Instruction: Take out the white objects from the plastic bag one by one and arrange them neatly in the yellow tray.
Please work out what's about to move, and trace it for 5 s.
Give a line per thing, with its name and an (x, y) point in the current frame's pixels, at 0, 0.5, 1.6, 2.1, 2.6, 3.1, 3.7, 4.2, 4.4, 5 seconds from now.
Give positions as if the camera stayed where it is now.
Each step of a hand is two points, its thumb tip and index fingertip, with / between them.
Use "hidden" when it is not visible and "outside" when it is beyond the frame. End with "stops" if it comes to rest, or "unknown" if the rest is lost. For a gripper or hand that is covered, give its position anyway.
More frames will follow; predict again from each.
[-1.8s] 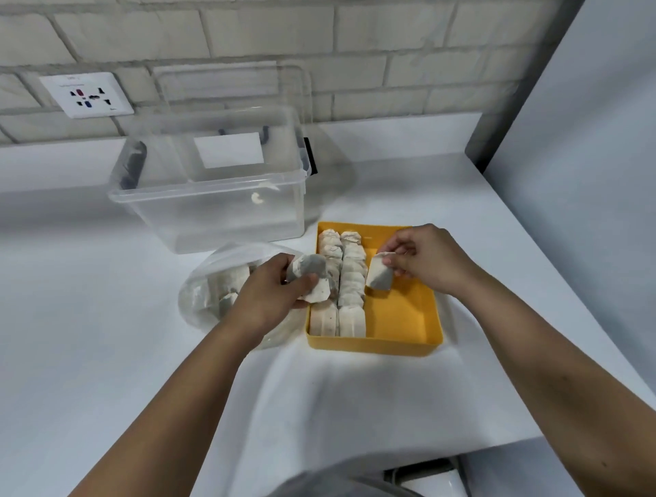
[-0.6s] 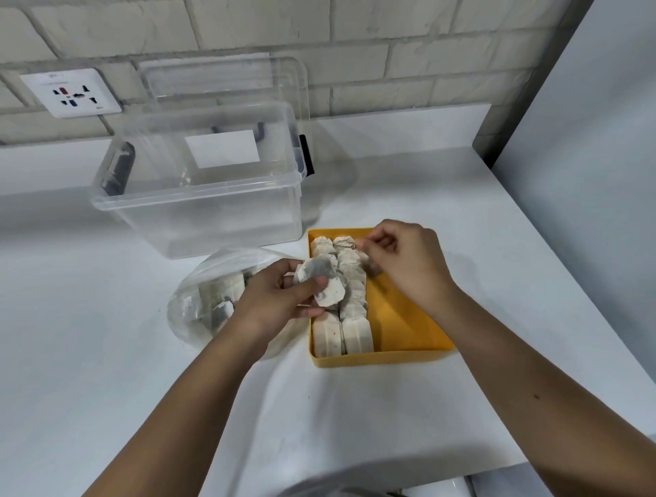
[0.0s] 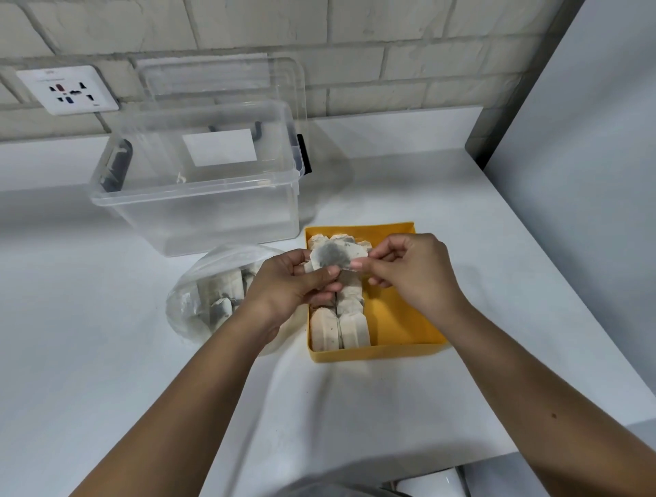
white tea bag: (340, 255) (374, 256) hidden (361, 253) (361, 253) hidden hidden hidden hidden hidden
white tea bag: hidden (315, 253) (321, 253) (386, 267) (367, 264) (368, 257) (368, 257) (368, 257) (368, 257) hidden
white tea bag: (324, 256) (306, 256) (308, 256) (314, 258) (315, 263) (322, 262) (381, 280) (373, 274) stops
left hand: (338, 272)/(333, 263) (313, 259)/(316, 257) (318, 262)/(318, 257) (310, 254)/(314, 253) (310, 256)/(311, 254) (317, 260)/(313, 257) (320, 256)/(321, 255) (284, 256)/(287, 254) (264, 252)/(266, 250) (202, 292)/(217, 281)
right hand: (351, 264)/(369, 263) (386, 247)/(384, 244) (337, 247)/(345, 245) (389, 256)/(384, 252) (366, 252)/(364, 245) (365, 240)/(367, 228) (375, 269)/(381, 263) (368, 259)/(378, 254) (364, 259)/(375, 242) (253, 294)/(250, 284)

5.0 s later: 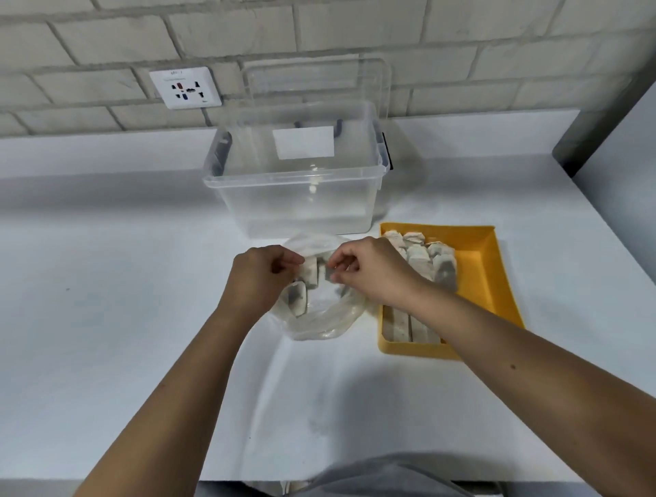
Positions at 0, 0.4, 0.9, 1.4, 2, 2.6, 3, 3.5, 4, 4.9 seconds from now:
white tea bag: (309, 271) (306, 270) (292, 247) (283, 250) (286, 244) (386, 253) (401, 264) (439, 265) (452, 285) (449, 278)
white tea bag: (297, 298) (297, 298) (297, 298) (302, 292) (326, 290) (468, 298) (463, 282) (499, 278) (499, 278) hidden
left hand: (286, 272)/(300, 263) (287, 275)/(298, 265) (296, 257)/(294, 266) (280, 256)/(281, 259) (283, 251)/(279, 261) (376, 253)/(370, 268) (391, 264)/(386, 272) (432, 263)/(425, 265) (381, 259)/(385, 260) (284, 288)/(291, 246)
right hand: (332, 279)/(330, 270) (303, 273)/(317, 279) (302, 260)/(310, 253) (306, 295)/(315, 291) (322, 286)/(330, 271) (455, 292)/(460, 286) (447, 275)/(460, 271) (438, 265)/(446, 261) (460, 279)/(463, 279) (335, 297)/(309, 241)

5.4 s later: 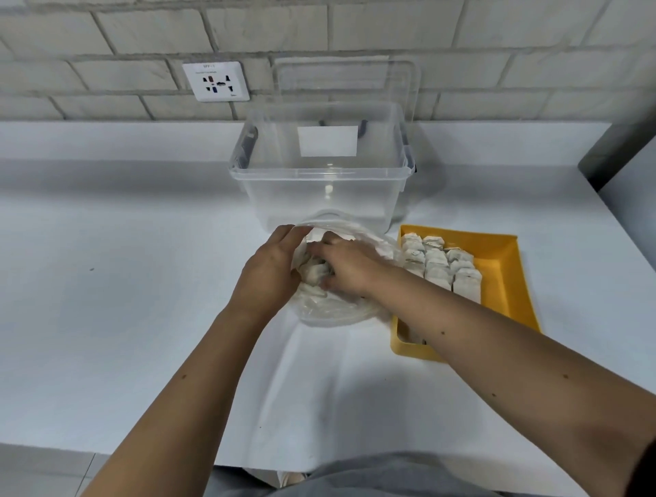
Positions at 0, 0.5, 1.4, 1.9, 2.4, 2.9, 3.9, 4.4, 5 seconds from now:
white tea bag: hidden (324, 286) (352, 287) (360, 279) (351, 273) (383, 259) (463, 298) (468, 302) (468, 302)
white tea bag: hidden hidden hidden hidden hidden hidden (421, 291) (426, 292) (486, 296)
white tea bag: hidden hidden hidden (329, 271) (328, 264) (355, 253) (418, 286) (422, 288) (411, 289)
left hand: (292, 272)/(310, 227) (301, 274)/(306, 248) (311, 276)/(311, 263) (324, 277)/(316, 261) (340, 261)/(343, 260) (360, 253)/(361, 256) (420, 282)/(416, 284) (423, 282)/(425, 282) (413, 278)/(417, 269)
right hand: (321, 281)/(300, 251) (347, 278)/(335, 273) (366, 285)/(367, 281) (369, 283)/(373, 278) (357, 281)/(367, 274) (383, 265)/(398, 265) (469, 299)/(478, 295) (463, 270)/(469, 264) (495, 287)/(499, 288)

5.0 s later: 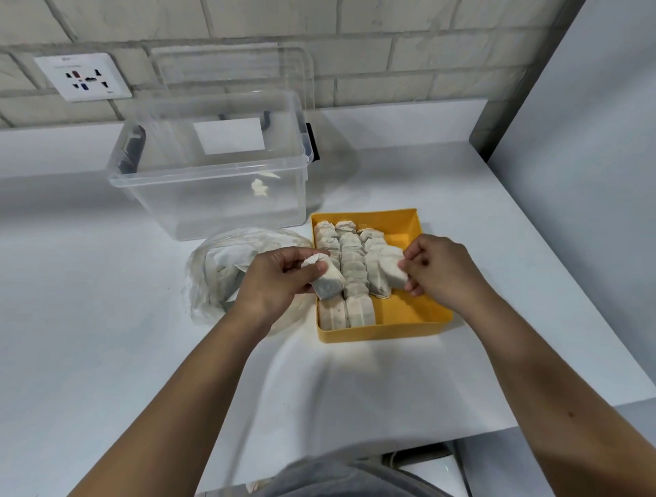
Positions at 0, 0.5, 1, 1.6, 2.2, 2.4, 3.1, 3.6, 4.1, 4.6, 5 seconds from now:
white tea bag: (394, 271) (379, 284) (380, 289) (382, 296) hidden hidden hidden hidden hidden hidden hidden
white tea bag: (326, 278) (325, 277) (340, 274) (385, 265) (383, 292) (381, 288) hidden hidden hidden hidden hidden
white tea bag: (323, 276) (324, 275) (332, 266) (336, 270) (336, 274) (336, 275) (385, 282) (380, 294) (366, 291) (345, 288) (345, 288)
bunch of white tea bags: hidden hidden hidden hidden hidden hidden hidden hidden hidden (258, 274) (200, 271)
left hand: (323, 265)/(326, 255) (323, 264)/(327, 255) (332, 258)/(335, 253) (324, 260)/(325, 259) (326, 265)/(325, 265) (326, 266)/(326, 267) (358, 268)/(359, 267) (307, 269)/(309, 269) (212, 264)/(219, 254) (262, 269)/(260, 260) (199, 264)/(197, 282)
right hand: (401, 260)/(403, 261) (385, 275)/(390, 277) (348, 277)/(348, 276) (390, 272)/(396, 269) (377, 295)/(385, 291) (377, 287)/(385, 288) (383, 290)/(399, 291) (383, 293)/(384, 296) (297, 274)/(294, 263) (290, 264)/(278, 266) (243, 297)/(249, 287)

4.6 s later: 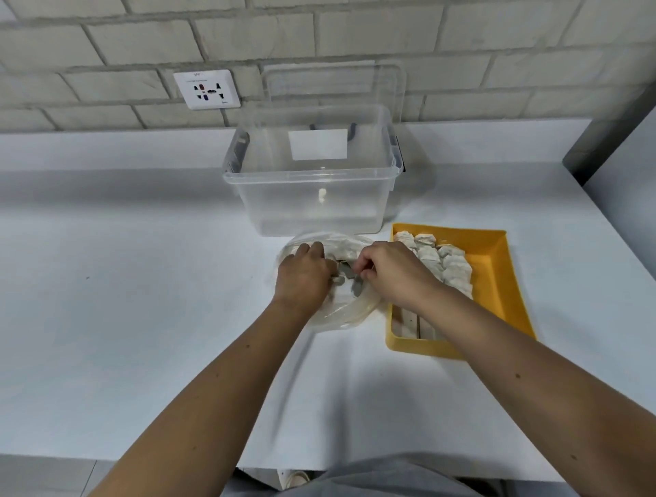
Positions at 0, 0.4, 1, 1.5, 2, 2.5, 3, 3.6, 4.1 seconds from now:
bunch of white tea bags: (334, 275) (291, 265) (298, 249) (316, 253) (284, 245) (272, 244) (310, 255) (273, 241) (263, 247)
white tea bag: (315, 301) (314, 300) (341, 285) (338, 256) (290, 246) hidden hidden hidden hidden
white tea bag: (307, 280) (307, 280) (307, 280) (307, 280) (307, 280) (302, 283) (327, 251) (283, 248) (274, 252)
left hand: (338, 270)/(337, 262) (292, 258)/(287, 274) (292, 259)/(296, 254) (308, 265)/(329, 250) (284, 242)/(283, 251) (262, 248)/(268, 252) (301, 254)/(310, 257) (270, 239)/(267, 241) (257, 245)/(256, 245)
right hand: (369, 269)/(356, 270) (321, 294)/(326, 286) (340, 274)/(335, 266) (341, 238)/(341, 233) (324, 250)/(320, 248) (299, 290)/(315, 279) (332, 258)/(340, 255) (330, 255)/(320, 259) (309, 271)/(312, 273)

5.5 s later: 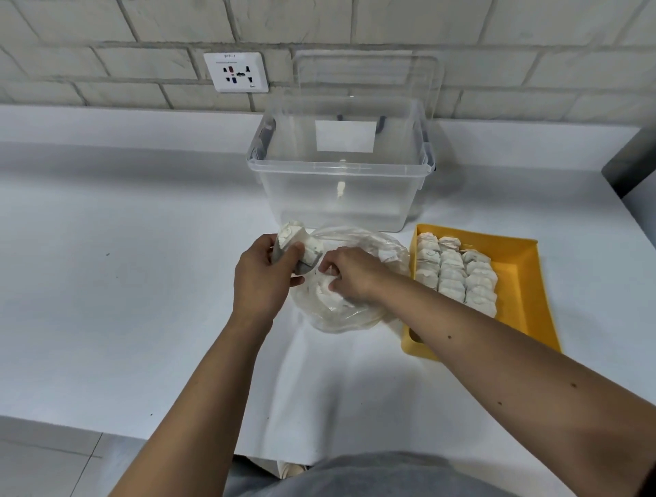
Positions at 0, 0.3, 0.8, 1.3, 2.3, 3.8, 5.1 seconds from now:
bunch of white tea bags: (297, 247) (304, 239) (418, 266) (423, 273) (447, 295) (457, 302) (488, 287)
white tea bag: (330, 287) (345, 282) (492, 317) (488, 330) (491, 338) stops
left hand: (294, 246)/(295, 245) (298, 235)/(301, 236) (410, 256)/(414, 258) (417, 265)/(419, 266) (448, 302)/(447, 293) (459, 281)/(457, 295) (497, 280)/(487, 277)
right hand: (330, 285)/(320, 271) (343, 278)/(345, 274) (484, 312)/(500, 308) (482, 321)/(492, 314) (468, 294)/(477, 298) (466, 306)/(480, 302) (492, 275)/(503, 273)

